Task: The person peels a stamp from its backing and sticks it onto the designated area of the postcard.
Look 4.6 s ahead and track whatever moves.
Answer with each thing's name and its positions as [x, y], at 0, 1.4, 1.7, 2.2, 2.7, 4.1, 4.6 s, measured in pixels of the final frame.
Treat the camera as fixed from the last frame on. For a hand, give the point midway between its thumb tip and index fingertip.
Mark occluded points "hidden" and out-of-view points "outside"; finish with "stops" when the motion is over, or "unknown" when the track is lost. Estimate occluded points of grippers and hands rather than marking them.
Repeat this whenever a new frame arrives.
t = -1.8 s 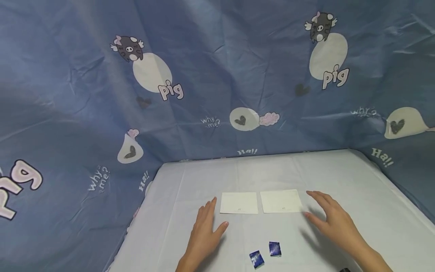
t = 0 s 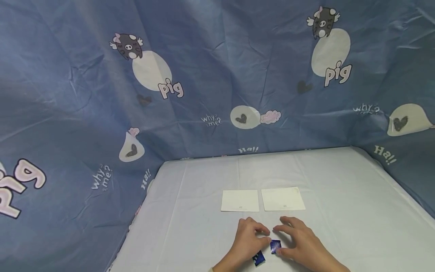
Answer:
blue stamp: [275, 246] [276, 245] [273, 237] [270, 223] [268, 220] stops
left hand: [266, 237] [268, 241] [266, 234] [262, 218] [260, 215] [263, 217] [264, 218]
right hand: [270, 240] [273, 242] [271, 236] [267, 221] [266, 216] [266, 216] [263, 220]

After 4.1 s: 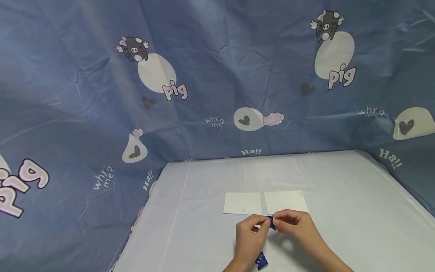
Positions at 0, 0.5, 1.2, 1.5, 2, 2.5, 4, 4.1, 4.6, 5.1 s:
blue stamp: [271, 222] [270, 221] [269, 219] [270, 220] [271, 221] [271, 220] [262, 221] [263, 221] [265, 221] [269, 222]
left hand: [266, 219] [267, 221] [267, 223] [267, 223] [265, 222] [265, 223] [256, 214] [256, 214] [260, 216] [262, 217]

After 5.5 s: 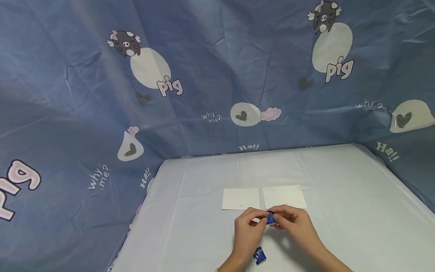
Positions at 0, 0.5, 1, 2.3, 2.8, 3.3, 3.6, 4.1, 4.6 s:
blue stamp: [271, 218] [274, 217] [274, 214] [278, 211] [283, 202] [292, 193] [296, 188] [298, 185] [295, 189]
left hand: [264, 216] [267, 217] [267, 214] [268, 207] [263, 196] [262, 190] [265, 192] [266, 194] [267, 197]
right hand: [267, 213] [269, 212] [271, 210] [276, 209] [281, 201] [289, 192] [293, 188] [295, 184] [293, 187]

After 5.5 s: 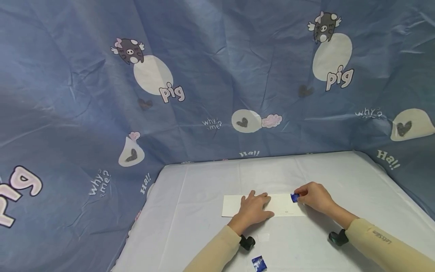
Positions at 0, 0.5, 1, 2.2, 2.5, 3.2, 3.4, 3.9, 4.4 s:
left hand: [267, 205] [267, 206] [267, 206] [267, 206] [267, 206] [266, 199] [263, 201] [249, 214] [242, 236]
right hand: [292, 197] [292, 197] [292, 197] [292, 209] [292, 208] [291, 199] [289, 201] [275, 215] [261, 235]

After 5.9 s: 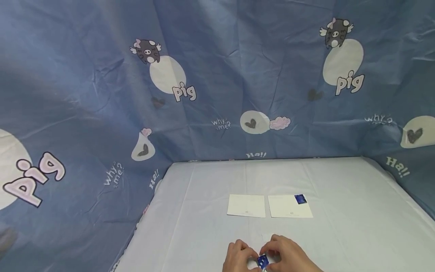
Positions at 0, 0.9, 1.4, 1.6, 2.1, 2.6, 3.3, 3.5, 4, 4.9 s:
blue stamp with white pattern: [262, 261] [264, 261] [264, 253] [265, 247] [264, 230] [264, 224] [264, 224] stops
left hand: [256, 266] [256, 263] [256, 255] [257, 247] [257, 229] [257, 223] [259, 222] stops
right hand: [259, 262] [260, 260] [259, 250] [260, 241] [263, 227] [263, 220] stops

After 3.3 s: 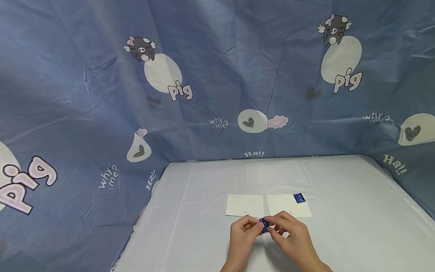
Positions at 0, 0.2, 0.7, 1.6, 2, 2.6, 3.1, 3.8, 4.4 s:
blue stamp with white pattern: [264, 225] [264, 224] [266, 224] [267, 224] [267, 224] [267, 223] [268, 222] [273, 224] [274, 224]
translucent stamp backing: hidden hidden hidden hidden hidden [263, 223] [255, 221] [247, 222] [242, 225]
left hand: [259, 224] [259, 221] [262, 222] [261, 221] [260, 221] [257, 220] [246, 219] [239, 221] [234, 224]
right hand: [261, 224] [261, 223] [262, 222] [263, 222] [263, 225] [265, 223] [267, 221] [272, 224] [271, 226]

